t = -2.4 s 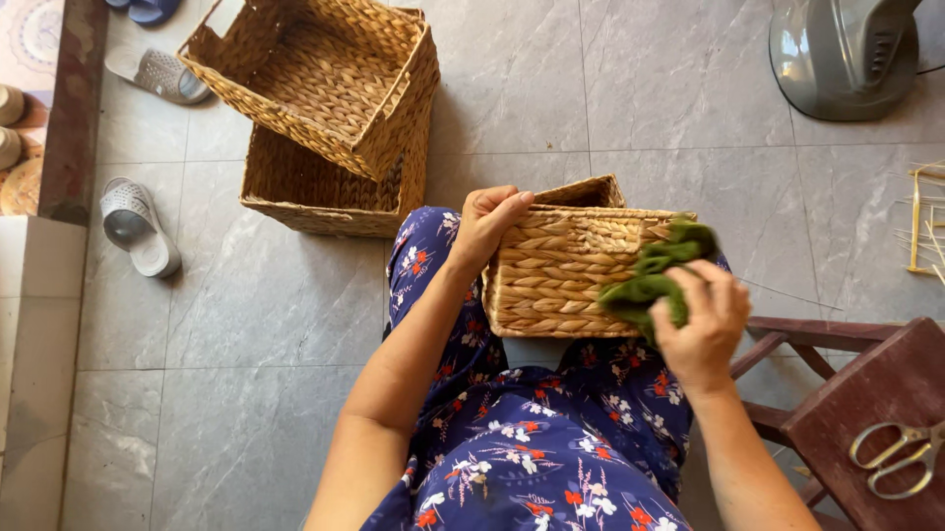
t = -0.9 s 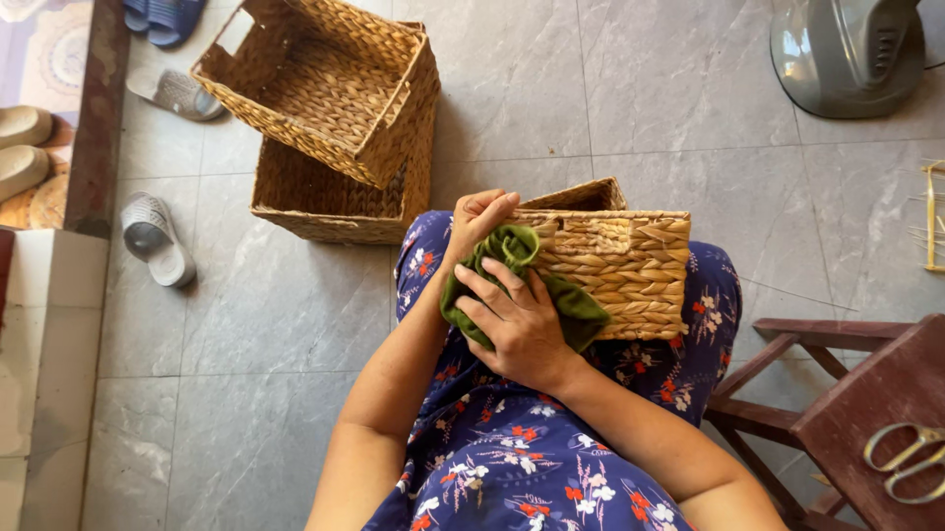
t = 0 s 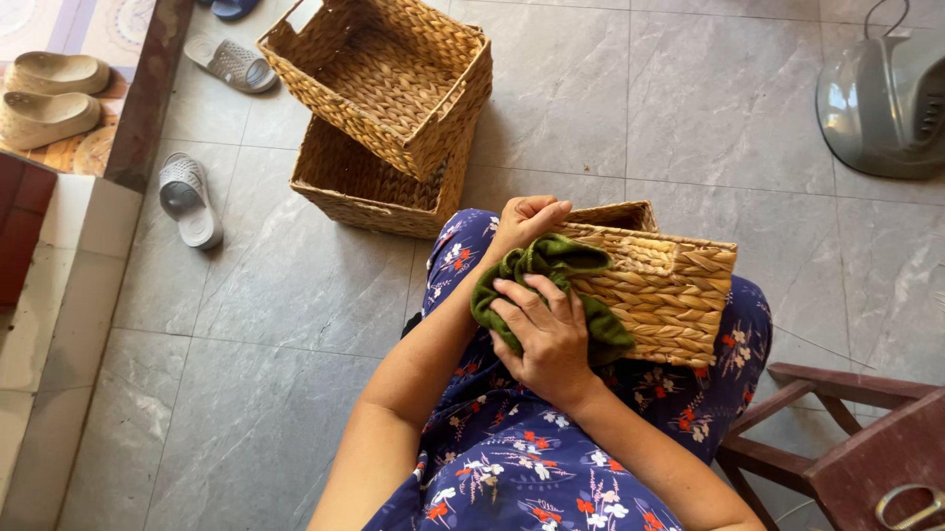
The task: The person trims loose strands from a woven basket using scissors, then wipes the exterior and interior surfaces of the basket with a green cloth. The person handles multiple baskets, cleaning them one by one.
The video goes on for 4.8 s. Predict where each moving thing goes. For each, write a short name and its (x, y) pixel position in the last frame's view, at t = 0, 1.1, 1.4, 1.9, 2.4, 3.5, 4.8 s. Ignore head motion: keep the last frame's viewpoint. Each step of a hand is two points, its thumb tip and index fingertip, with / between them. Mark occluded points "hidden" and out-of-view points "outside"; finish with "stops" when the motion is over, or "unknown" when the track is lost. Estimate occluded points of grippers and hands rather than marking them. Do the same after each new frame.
woven rectangular basket: (632, 291) (621, 288) (618, 287) (608, 291) (660, 228) (622, 249) (647, 266)
green cloth: (549, 292) (614, 280) (746, 304) (741, 338) (804, 361) (669, 242) (534, 193)
left hand: (567, 204)/(549, 229) (565, 209)/(541, 233) (581, 207)/(571, 222) (685, 238)/(645, 243) (502, 134)/(512, 162) (501, 135)/(522, 138) (516, 143)/(547, 146)
right hand: (499, 330)/(499, 304) (613, 317)/(615, 290) (734, 322)/(750, 303) (738, 336)/(745, 320) (888, 349)/(878, 295) (705, 237)/(698, 219) (514, 246)/(510, 218)

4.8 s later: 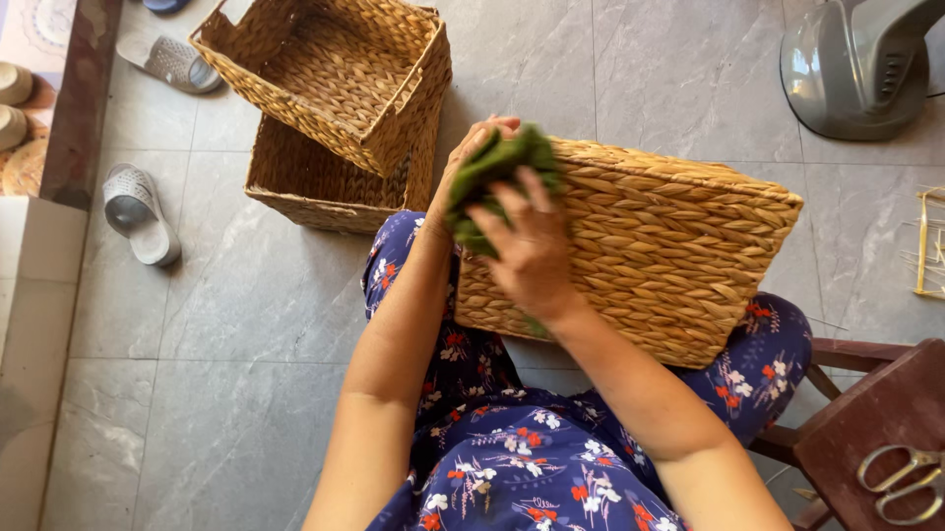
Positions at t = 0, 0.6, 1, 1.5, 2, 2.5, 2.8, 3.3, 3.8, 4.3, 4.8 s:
woven rectangular basket: (623, 251) (604, 243) (620, 250) (610, 246) stops
green cloth: (502, 184) (691, 208) (539, 180) (655, 210) (575, 251) (564, 284) (540, 293) (609, 276) (678, 201) (536, 204) (720, 187)
right hand: (486, 241)/(479, 212) (662, 244)/(689, 210) (512, 232)/(512, 195) (614, 248)/(626, 214) (571, 294)/(565, 257) (522, 319)/(518, 280) (507, 336)/(489, 299) (550, 284)/(569, 241) (677, 229)/(681, 194) (479, 222)/(480, 179) (720, 214)/(752, 178)

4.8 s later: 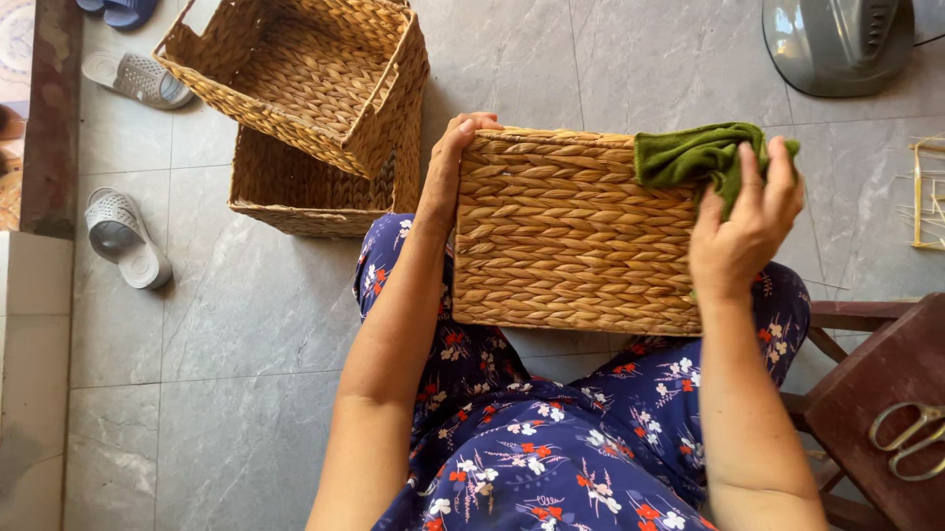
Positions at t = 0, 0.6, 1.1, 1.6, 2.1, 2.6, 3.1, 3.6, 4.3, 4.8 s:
green cloth: (712, 159) (560, 195) (655, 223) (623, 244) (543, 275) (672, 286) (519, 228) (714, 203) (726, 185) (559, 225)
right hand: (714, 187)/(743, 148) (540, 228)/(528, 188) (586, 236)/(602, 185) (598, 275)/(588, 237) (490, 324)/(472, 280) (646, 318)/(645, 279) (485, 271)/(467, 233) (672, 208)/(700, 175) (710, 198)/(724, 168) (475, 252)/(476, 211)

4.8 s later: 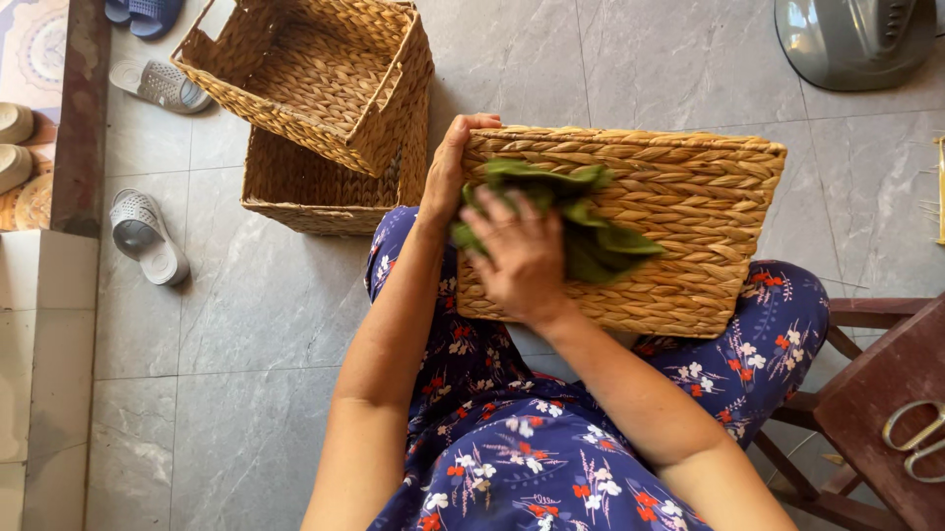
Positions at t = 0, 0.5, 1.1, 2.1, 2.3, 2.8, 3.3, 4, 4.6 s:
woven rectangular basket: (616, 232) (611, 229) (615, 229) (611, 227) (612, 225) (611, 226) (614, 231) (644, 244) (585, 245)
green cloth: (558, 218) (719, 205) (558, 251) (635, 288) (679, 277) (609, 177) (817, 205) (911, 263) (767, 303)
left hand: (457, 121)/(493, 128) (460, 122)/(495, 130) (457, 127)/(491, 132) (456, 126)/(491, 132) (460, 127)/(495, 135) (456, 128)/(490, 135) (447, 157)/(467, 130) (420, 96)/(461, 113) (472, 197)/(442, 134)
right hand: (475, 246)/(476, 205) (694, 234)/(710, 199) (519, 304)/(507, 270) (603, 317)/(602, 293) (649, 289)/(655, 260) (605, 202)/(592, 180) (833, 197)/(819, 169) (891, 253)/(893, 221) (780, 305)/(791, 287)

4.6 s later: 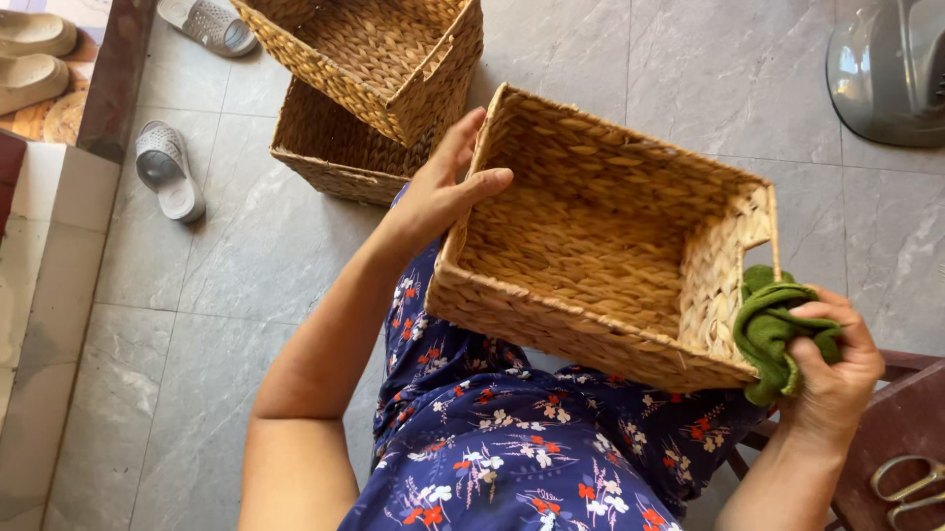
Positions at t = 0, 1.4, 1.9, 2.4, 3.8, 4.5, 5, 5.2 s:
woven rectangular basket: (608, 243) (657, 213) (667, 216) (667, 220) (667, 217) (664, 219) (660, 215) (659, 212)
green cloth: (778, 332) (656, 273) (559, 252) (602, 269) (650, 270) (647, 269) (540, 240) (622, 159)
left hand: (506, 174)/(486, 109) (484, 226)/(489, 145) (486, 223)/(492, 143) (490, 220)/(497, 141) (489, 220)/(497, 140) (488, 215)/(495, 134) (481, 208)/(485, 123) (483, 209)/(488, 122)
right hand: (790, 336)/(805, 319) (668, 283)/(671, 259) (536, 273)/(530, 243) (564, 279)/(569, 256) (622, 283)/(636, 276) (653, 288)/(670, 274) (544, 236)/(546, 221) (593, 181)/(618, 159)

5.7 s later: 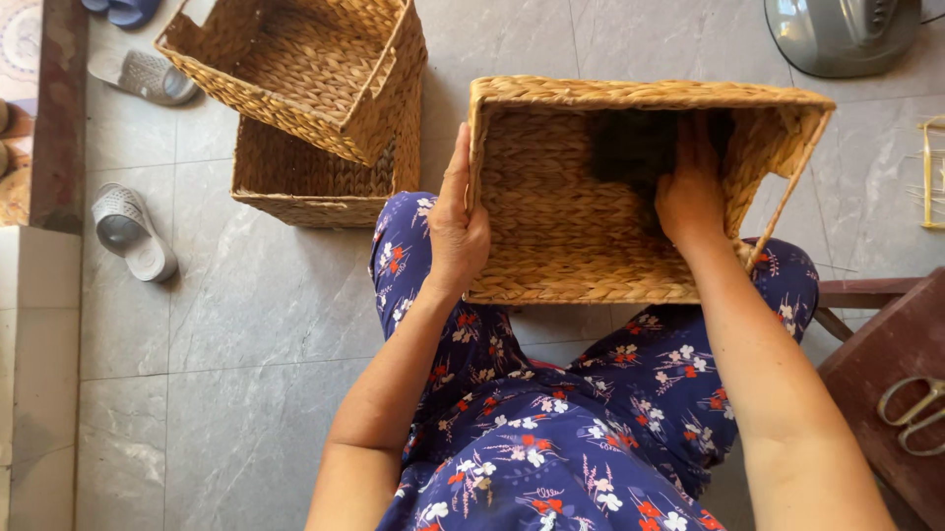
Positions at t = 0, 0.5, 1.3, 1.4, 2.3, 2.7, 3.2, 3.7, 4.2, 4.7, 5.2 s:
green cloth: (650, 150) (552, 151) (547, 187) (547, 184) (551, 221) (670, 221) (584, 148) (683, 154) (556, 149) (601, 166) (639, 212)
right hand: (651, 180)/(665, 118) (492, 191)/(484, 122) (500, 225)/(479, 198) (512, 232)/(493, 207) (512, 262)/(495, 228) (647, 248)/(645, 222) (523, 182)/(501, 152) (651, 165)/(681, 113) (558, 158)/(558, 119) (567, 177)/(565, 125) (657, 220)/(642, 201)

